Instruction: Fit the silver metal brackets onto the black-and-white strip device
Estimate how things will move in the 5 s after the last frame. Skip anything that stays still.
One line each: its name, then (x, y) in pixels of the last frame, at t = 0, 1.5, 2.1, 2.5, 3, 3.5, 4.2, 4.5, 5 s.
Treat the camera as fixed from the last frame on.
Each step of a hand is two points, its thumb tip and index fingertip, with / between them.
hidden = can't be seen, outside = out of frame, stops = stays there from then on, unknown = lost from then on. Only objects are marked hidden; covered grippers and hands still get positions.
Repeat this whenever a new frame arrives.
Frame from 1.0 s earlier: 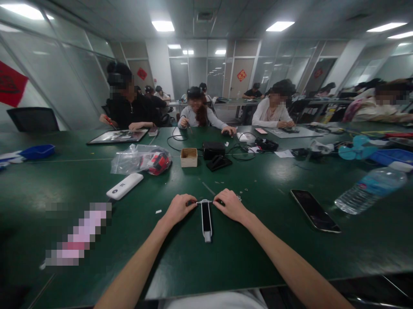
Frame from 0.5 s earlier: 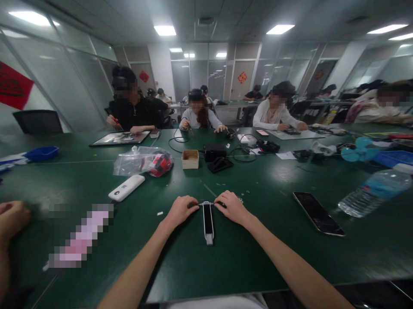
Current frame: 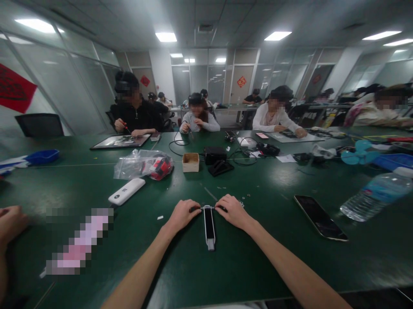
right hand: (217, 208)/(216, 208) (217, 208)/(216, 208) (228, 197)/(227, 198) (251, 196)/(249, 195) (242, 200)/(237, 199) (242, 201)/(236, 199) (243, 203)/(240, 203) stops

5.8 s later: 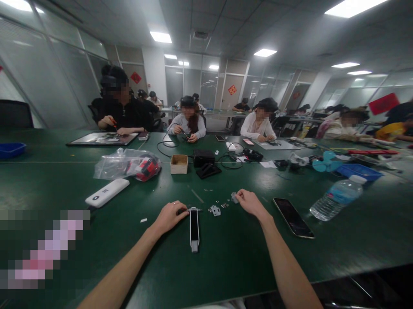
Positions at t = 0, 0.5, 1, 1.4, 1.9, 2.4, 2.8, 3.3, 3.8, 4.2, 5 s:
flat silver metal bracket: (235, 197) (238, 204) stops
left hand: (189, 212)/(188, 212) (189, 213)/(188, 212) (189, 213)/(188, 211) (187, 214)/(188, 208) (187, 214)/(187, 212) (188, 213)/(188, 212) (189, 216)/(188, 211) (196, 216)/(195, 215) (196, 216)/(195, 215) (196, 216)/(195, 214) (185, 214)/(184, 214)
right hand: (236, 196)/(236, 199) (238, 201)/(241, 204) (223, 207)/(223, 207) (219, 203)/(219, 206) (202, 207)/(201, 210) (201, 208)/(200, 210) (201, 209)/(199, 212) (197, 212)/(197, 215) (197, 213)/(198, 216) (197, 213)/(196, 216) (206, 210)/(204, 208)

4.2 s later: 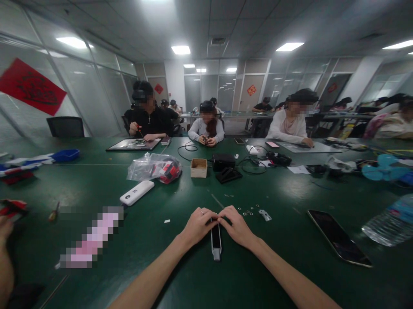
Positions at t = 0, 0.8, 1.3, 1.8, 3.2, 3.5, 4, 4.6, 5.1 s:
left hand: (218, 221)/(217, 219) (206, 218)/(206, 217) (207, 217)/(207, 216) stops
right hand: (219, 218)/(218, 221) (228, 216)/(226, 214) (224, 216)/(224, 216) (225, 216)/(224, 216) (225, 216)/(223, 216) (225, 216)/(223, 216) (229, 213)/(227, 212) (249, 204)/(247, 206) (249, 212)/(246, 213)

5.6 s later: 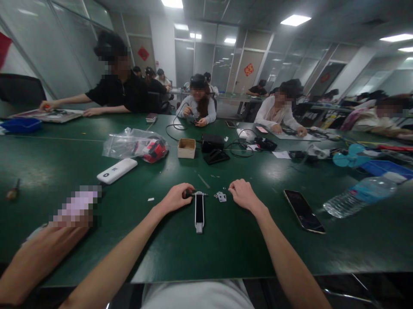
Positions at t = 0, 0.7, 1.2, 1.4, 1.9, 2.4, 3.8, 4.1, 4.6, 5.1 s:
left hand: (191, 198)/(194, 191) (199, 198)/(198, 197) (199, 196)/(200, 195) (198, 197)/(199, 195) (184, 195)/(187, 194) (190, 196)/(192, 196) (192, 197)/(193, 194) stops
right hand: (229, 188)/(229, 192) (199, 197)/(199, 199) (202, 195)/(202, 198) (201, 195)/(201, 198) (208, 193)/(207, 193) stops

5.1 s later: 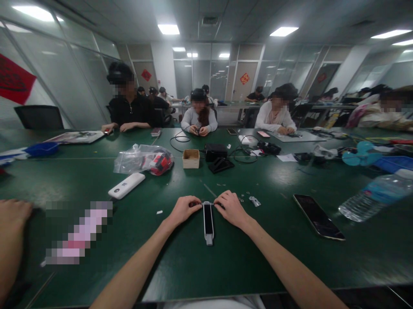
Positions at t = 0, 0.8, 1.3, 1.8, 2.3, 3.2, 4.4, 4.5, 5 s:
right hand: (216, 204)/(215, 204) (217, 204)/(215, 204) (237, 192)/(236, 193) (240, 192)/(239, 193) (232, 195)/(232, 196) (230, 196)/(233, 200) (219, 204)/(219, 204) (218, 205)/(218, 204) (214, 205)/(213, 204)

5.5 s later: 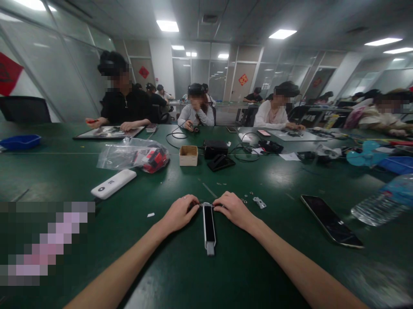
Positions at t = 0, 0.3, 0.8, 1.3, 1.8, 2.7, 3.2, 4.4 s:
right hand: (215, 208)/(213, 206) (214, 208)/(213, 208) (215, 209)/(213, 207) (214, 209)/(213, 207) (215, 209)/(214, 207) (215, 208)/(214, 207) (212, 209)/(212, 207) (225, 208)/(224, 207)

